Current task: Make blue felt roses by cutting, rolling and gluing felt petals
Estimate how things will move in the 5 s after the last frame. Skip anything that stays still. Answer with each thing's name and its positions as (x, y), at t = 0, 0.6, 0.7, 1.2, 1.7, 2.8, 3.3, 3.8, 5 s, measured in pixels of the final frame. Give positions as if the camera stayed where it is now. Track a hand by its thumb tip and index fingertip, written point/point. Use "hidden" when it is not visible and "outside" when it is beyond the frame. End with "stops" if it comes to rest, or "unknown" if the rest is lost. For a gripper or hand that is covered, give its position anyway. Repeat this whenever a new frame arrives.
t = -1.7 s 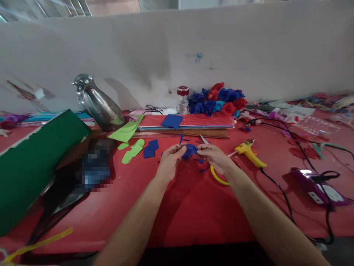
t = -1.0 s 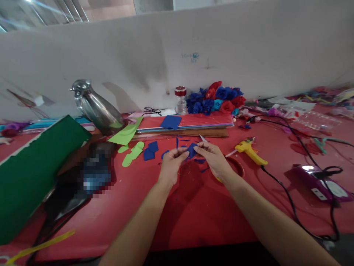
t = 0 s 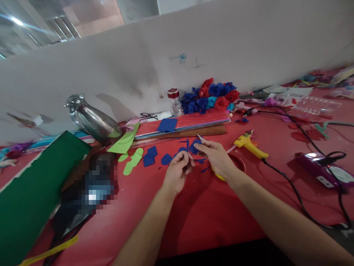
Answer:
thin blue-tipped wire stem: (188, 147) (191, 154) (191, 154) (189, 153) (188, 153) (189, 153) (188, 153) hidden hidden
right hand: (193, 146)/(195, 147) (192, 147)/(194, 153) stops

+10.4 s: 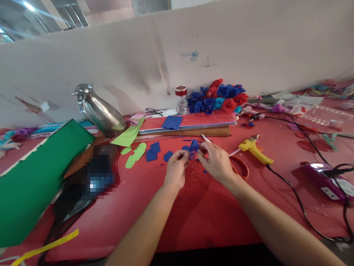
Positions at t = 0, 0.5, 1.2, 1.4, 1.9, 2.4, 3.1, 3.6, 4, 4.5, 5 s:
blue felt petal: (194, 146) (194, 145) (198, 147) (196, 148) (188, 144) (194, 145) (220, 171) stops
thin blue-tipped wire stem: hidden hidden (190, 153) (189, 153) (182, 149) (187, 149) hidden hidden hidden hidden hidden
scissors with yellow and red handles: (221, 158) (221, 158) (221, 158) (221, 158) (215, 162) (188, 173) stops
yellow hot glue gun: (252, 148) (252, 148) (252, 148) (252, 148) (252, 148) (250, 145) (282, 165) (246, 179) (244, 178) (251, 185) (251, 184)
left hand: (191, 152)/(188, 157) (192, 151)/(189, 155) (193, 154)/(192, 153) (191, 153)/(191, 153) (187, 149)/(183, 150) (192, 152)/(189, 151) (211, 169)/(215, 171) stops
right hand: (201, 152)/(200, 153) (195, 152)/(195, 151) (197, 150)/(195, 149) (211, 144)/(208, 141) (220, 173)/(219, 165) (237, 157)/(235, 148) (267, 172)/(264, 178) (239, 186)/(245, 194) (237, 184)/(246, 195) (241, 192)/(245, 197) (241, 191)/(246, 197)

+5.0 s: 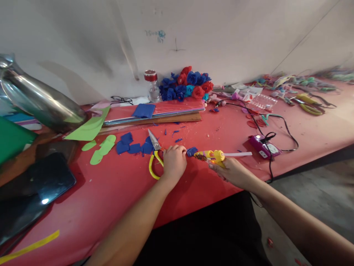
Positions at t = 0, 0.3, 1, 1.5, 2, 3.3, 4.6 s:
blue felt petal: (192, 151) (190, 152) (191, 151) (171, 130) (174, 130) (164, 125) (165, 127)
yellow hot glue gun: (214, 157) (209, 152) (218, 158) (228, 120) (230, 120) (228, 123) (228, 123)
left hand: (184, 153)/(186, 154) (184, 153)/(186, 154) (184, 153)/(186, 153) (165, 137)/(166, 136) (168, 137)/(168, 136) (160, 132)/(158, 133) (165, 134)/(165, 137)
right hand: (208, 165)/(212, 169) (205, 161)/(213, 167) (212, 166)/(215, 170) (225, 128)/(225, 127) (226, 124)/(226, 130) (167, 141)/(165, 142) (167, 144)/(163, 146)

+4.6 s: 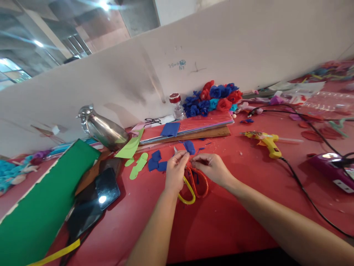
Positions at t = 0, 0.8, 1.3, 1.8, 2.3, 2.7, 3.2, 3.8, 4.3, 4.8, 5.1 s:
blue felt petal: (190, 147) (188, 148) (188, 149) (186, 150) (184, 152) (184, 152) (182, 153) (185, 152) (186, 154) (189, 151) (186, 153)
left hand: (190, 154)/(190, 157) (190, 155)/(187, 157) (191, 157)/(186, 158) (191, 159)/(187, 161) (191, 161)/(185, 162) (192, 159)/(186, 161) (193, 160)/(186, 159) (196, 161)/(191, 157) (194, 159)/(187, 163) (195, 159)/(193, 156) (194, 158)/(188, 160)

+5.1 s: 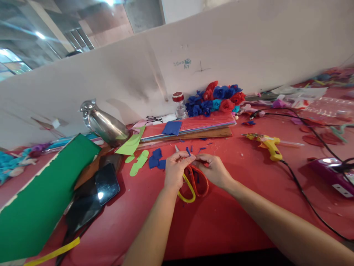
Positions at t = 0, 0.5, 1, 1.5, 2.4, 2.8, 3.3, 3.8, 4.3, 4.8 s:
blue felt petal: (188, 151) (188, 152) (190, 153) (191, 152) (192, 152) (191, 152) (194, 153) (158, 145) (139, 146) (147, 144)
left hand: (196, 157)/(190, 158) (196, 158)/(189, 159) (197, 158)/(191, 159) (197, 157)/(192, 159) (198, 157)/(193, 159) (198, 156)/(193, 159) (197, 157)/(194, 158) (166, 147)/(164, 151) (146, 147)/(146, 150) (153, 146)/(152, 150)
right hand: (193, 163)/(188, 164) (193, 163)/(188, 164) (196, 162)/(190, 164) (198, 162)/(191, 163) (199, 162)/(193, 165) (200, 162)/(193, 165) (199, 161)/(194, 165) (194, 165)/(190, 167) (193, 167)/(190, 169) (192, 180)/(192, 171)

